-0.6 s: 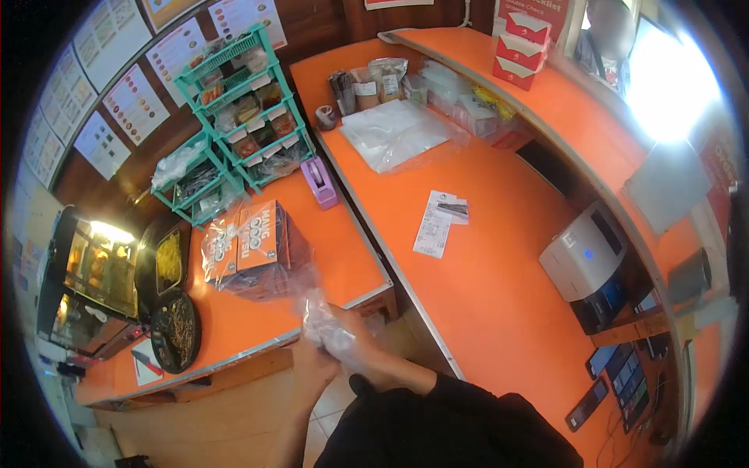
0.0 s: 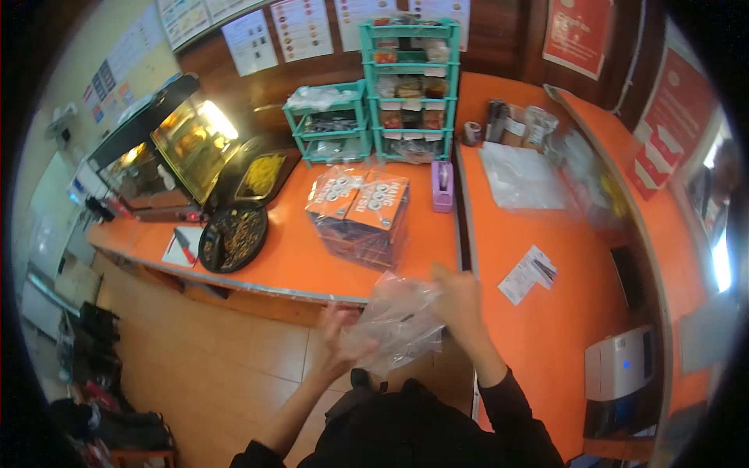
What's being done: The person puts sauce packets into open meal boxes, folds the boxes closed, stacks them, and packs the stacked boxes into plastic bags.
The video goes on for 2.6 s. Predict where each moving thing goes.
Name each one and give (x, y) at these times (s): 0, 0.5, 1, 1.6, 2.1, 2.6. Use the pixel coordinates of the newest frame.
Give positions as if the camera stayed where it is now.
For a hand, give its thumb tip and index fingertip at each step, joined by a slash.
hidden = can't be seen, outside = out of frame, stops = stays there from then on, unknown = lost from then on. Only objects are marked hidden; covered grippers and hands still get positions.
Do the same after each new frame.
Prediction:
clear plastic bag: (396, 323) (358, 324) (374, 297) (372, 301) (388, 300) (384, 287)
left hand: (370, 338)/(355, 316) (304, 320)/(293, 305) (326, 298)/(325, 272) (333, 295)/(334, 280) (344, 305)/(352, 288) (340, 297)/(351, 277)
right hand: (423, 288)/(440, 285) (412, 291)/(408, 279) (426, 291)/(427, 282) (410, 308)/(409, 290) (412, 261)/(414, 249) (345, 165)/(353, 173)

